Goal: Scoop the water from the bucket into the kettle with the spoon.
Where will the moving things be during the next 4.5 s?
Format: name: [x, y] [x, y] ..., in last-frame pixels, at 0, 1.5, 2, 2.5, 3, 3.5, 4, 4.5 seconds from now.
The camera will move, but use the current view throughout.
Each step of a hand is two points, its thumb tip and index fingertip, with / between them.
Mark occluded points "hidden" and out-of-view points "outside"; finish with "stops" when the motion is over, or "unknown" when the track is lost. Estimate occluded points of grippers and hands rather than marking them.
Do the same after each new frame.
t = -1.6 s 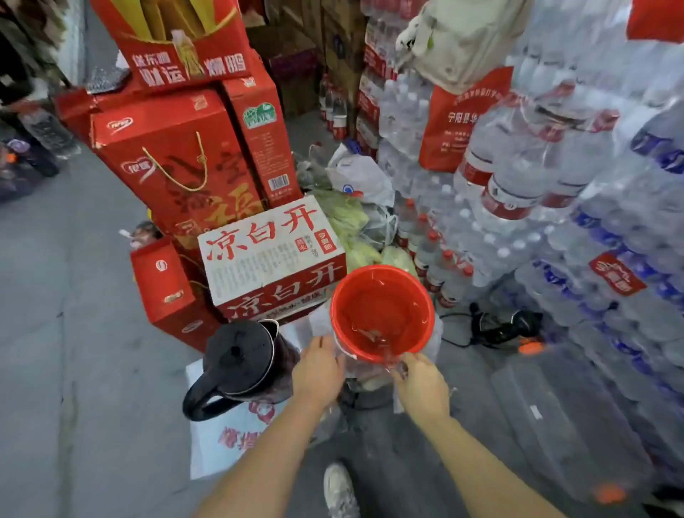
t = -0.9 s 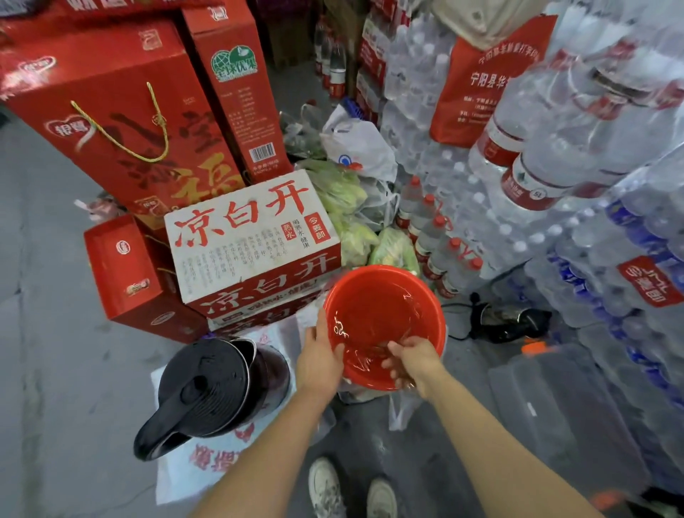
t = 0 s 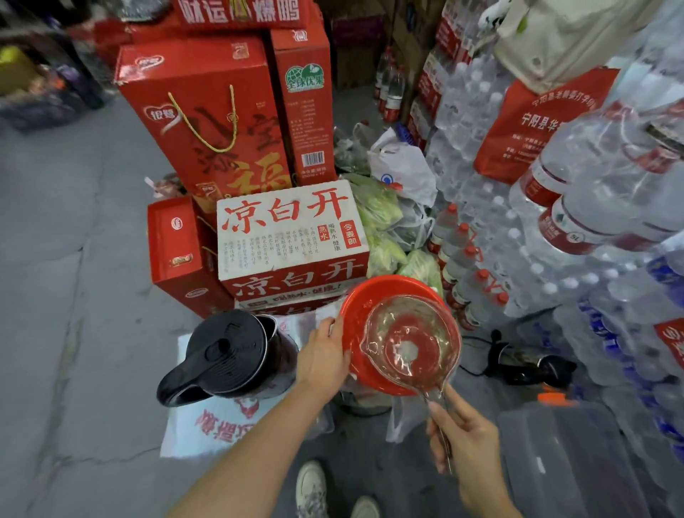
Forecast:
clear plastic water scoop: [411, 344] [250, 342] [243, 330] [233, 330] [204, 326] [384, 338] [388, 337] [401, 344]
black and dark red electric kettle: [237, 358] [222, 369] [222, 368] [223, 369] [220, 368] [230, 366] [238, 362] [239, 362]
left hand: [348, 346]/[341, 313] [176, 376]/[155, 334] [170, 380]/[147, 337] [172, 381]/[150, 335] [167, 382]/[146, 338] [166, 385]/[144, 333] stops
right hand: [431, 407]/[443, 374] [290, 412]/[306, 368] [282, 390]/[298, 348] [281, 391]/[293, 346] [288, 401]/[267, 358] [398, 382]/[419, 338] [409, 361]/[410, 330] [416, 395]/[435, 368]

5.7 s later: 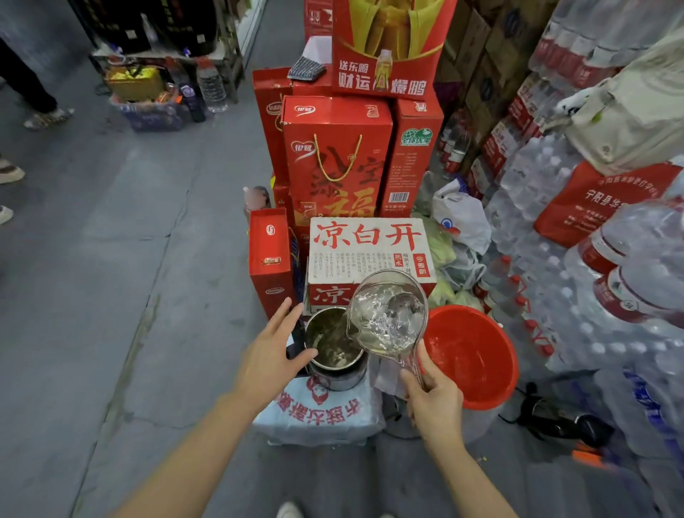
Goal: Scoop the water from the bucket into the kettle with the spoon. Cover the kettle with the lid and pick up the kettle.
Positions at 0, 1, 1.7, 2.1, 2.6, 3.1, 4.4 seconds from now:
clear plastic water scoop: [388, 315] [344, 311] [476, 352] [459, 367] [461, 358] [461, 358] hidden
black and dark red electric kettle: [336, 349] [335, 350] [341, 347] [350, 347] [348, 346] [332, 342] [436, 339]
left hand: [316, 349]/[300, 302] [315, 347]/[299, 301] [325, 344]/[303, 298] [325, 343]/[304, 299] [356, 347]/[345, 299] [305, 357]/[302, 332] [381, 329]/[378, 286]
right hand: [401, 369]/[416, 334] [396, 386]/[371, 342] [465, 394]/[494, 382] [465, 400]/[476, 396] [367, 340]/[380, 328] [356, 341]/[366, 331] [463, 385]/[489, 355]

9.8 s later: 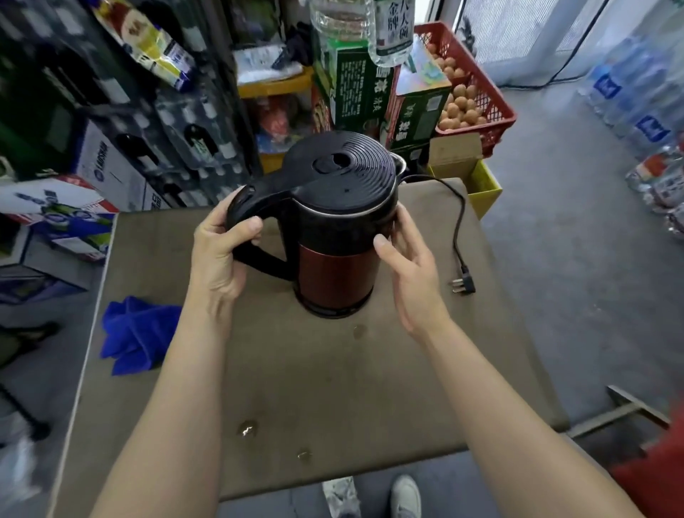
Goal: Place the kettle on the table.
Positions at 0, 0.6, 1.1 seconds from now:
black and dark red electric kettle: [339, 222] [325, 234] [335, 243]
left hand: [265, 218]/[256, 194] [213, 223]/[241, 215] [250, 237]/[235, 221]
right hand: [372, 246]/[388, 209] [377, 220]/[354, 221] [387, 227]/[372, 220]

